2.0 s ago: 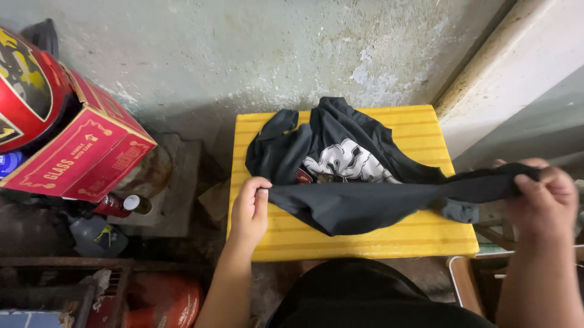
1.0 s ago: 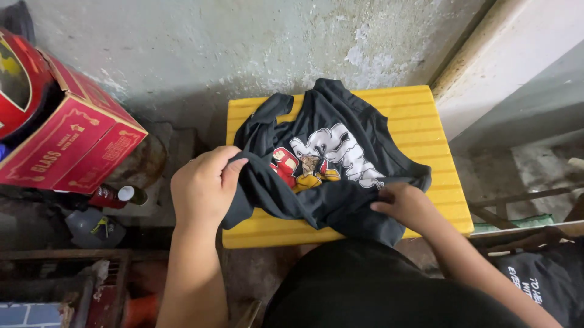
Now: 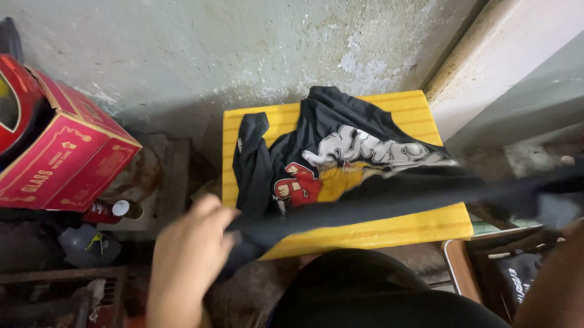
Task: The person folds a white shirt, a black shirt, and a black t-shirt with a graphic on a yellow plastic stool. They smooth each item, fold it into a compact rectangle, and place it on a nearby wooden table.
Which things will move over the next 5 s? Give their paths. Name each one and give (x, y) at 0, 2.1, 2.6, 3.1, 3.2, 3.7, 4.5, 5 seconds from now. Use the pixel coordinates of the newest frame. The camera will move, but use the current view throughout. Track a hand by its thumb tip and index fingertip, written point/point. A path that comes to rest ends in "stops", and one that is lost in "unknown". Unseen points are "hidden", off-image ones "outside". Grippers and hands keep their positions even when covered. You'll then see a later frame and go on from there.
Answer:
black t-shirt with cartoon graphic: (342, 173) (349, 162) (338, 197) (349, 175) (350, 165) (337, 153) (330, 153) (329, 157)
left hand: (235, 239)/(235, 213) (202, 209)/(213, 197) (191, 281)/(205, 276) (202, 198)/(193, 187) (203, 176)/(193, 166) (210, 159)/(198, 165) (209, 182)/(201, 189) (206, 187)/(197, 197)
right hand: (558, 156)/(555, 155) (552, 234)/(549, 227) (555, 324)/(553, 312) unknown

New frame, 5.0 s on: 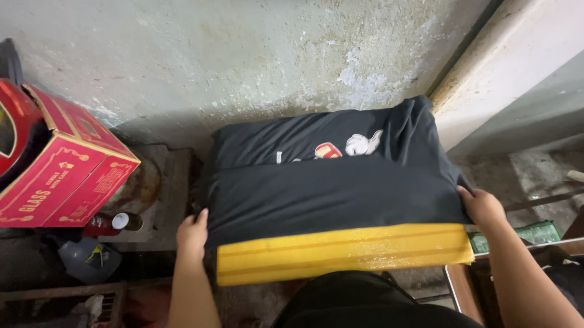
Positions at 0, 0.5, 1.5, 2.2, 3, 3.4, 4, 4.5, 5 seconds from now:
black t-shirt with cartoon graphic: (333, 178) (339, 197) (359, 200) (355, 193) (362, 200) (353, 198) (354, 226) (343, 220) (348, 218)
left hand: (206, 210)/(198, 219) (224, 202)/(201, 197) (390, 140)/(381, 133) (426, 199)/(439, 187) (248, 161)/(248, 150) (241, 148)/(245, 127) (233, 219)/(242, 209) (336, 223)/(331, 199) (425, 226)/(428, 216)
right hand: (458, 187)/(462, 198) (469, 192)/(478, 188) (450, 122)/(457, 118) (505, 222)/(496, 213) (411, 97)/(420, 103) (411, 106)/(408, 101) (518, 221)/(517, 215) (473, 225)/(473, 215) (482, 227)/(480, 215)

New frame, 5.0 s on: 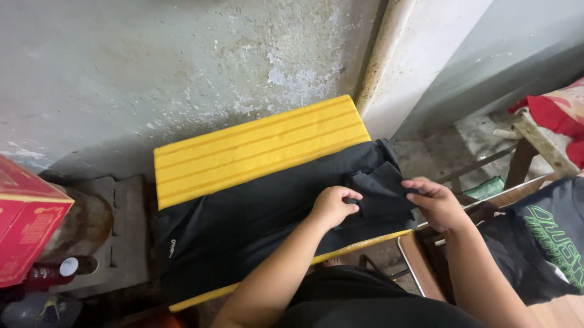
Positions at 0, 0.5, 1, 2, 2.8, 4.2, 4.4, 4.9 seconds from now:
left hand: (358, 210)/(360, 199) (327, 208)/(322, 182) (338, 218)/(322, 177) (370, 205)/(362, 172) (371, 203)/(362, 171) (149, 217)/(144, 223) (154, 216)/(160, 224) (156, 216)/(163, 222)
right hand: (410, 199)/(406, 188) (395, 172)/(386, 150) (400, 199)/(395, 152) (391, 136)/(389, 139) (399, 150)/(396, 140) (334, 191)/(337, 163) (335, 188)/(338, 161) (339, 186)/(343, 160)

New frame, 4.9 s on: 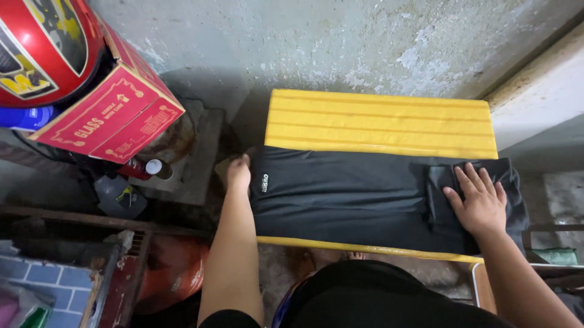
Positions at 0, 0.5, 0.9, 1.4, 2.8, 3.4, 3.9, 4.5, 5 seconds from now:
black t-shirt with cartoon graphic: (379, 200) (381, 202) (376, 202) (377, 199) (395, 194) (412, 189) (413, 186) (467, 183) (465, 195)
left hand: (245, 153)/(245, 162) (251, 150)/(262, 162) (243, 161)/(245, 157) (244, 156)/(245, 158) (305, 180)/(307, 130) (404, 221)/(424, 193) (317, 180)/(291, 168) (462, 220)/(461, 165) (428, 190)/(426, 162)
right hand: (445, 191)/(459, 167) (445, 192)/(459, 168) (444, 192)/(460, 169) (445, 190)/(461, 168) (426, 179)/(441, 160) (425, 182)/(442, 160) (373, 207)/(379, 174) (462, 168)/(447, 160) (520, 206)/(537, 177)

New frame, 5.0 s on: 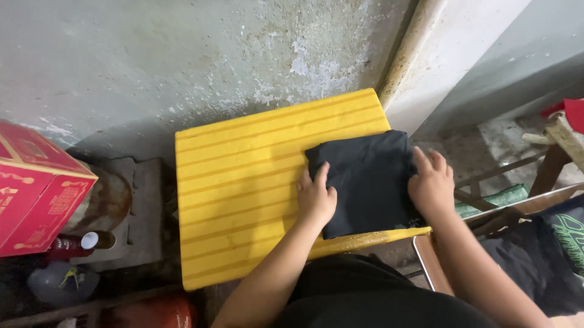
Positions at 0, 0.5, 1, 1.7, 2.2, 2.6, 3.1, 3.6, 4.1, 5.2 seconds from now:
black t-shirt with cartoon graphic: (367, 184) (367, 181) (366, 181) (299, 164) (277, 185) (284, 191) (368, 216) outside (583, 216) hidden
left hand: (335, 188)/(327, 164) (315, 145)/(311, 141) (333, 171)/(303, 153) (323, 196)/(325, 195) (298, 245)/(309, 236) (269, 203)/(241, 182) (349, 211)/(359, 190) (581, 218)/outside (543, 210)/(553, 192) outside
right hand: (412, 180)/(418, 150) (369, 193)/(383, 163) (425, 195)/(426, 197) (327, 149)/(298, 160) (318, 141)/(294, 154) (311, 191)/(320, 162) (405, 229)/(415, 208) outside (583, 240)/outside (253, 254)/(237, 225)

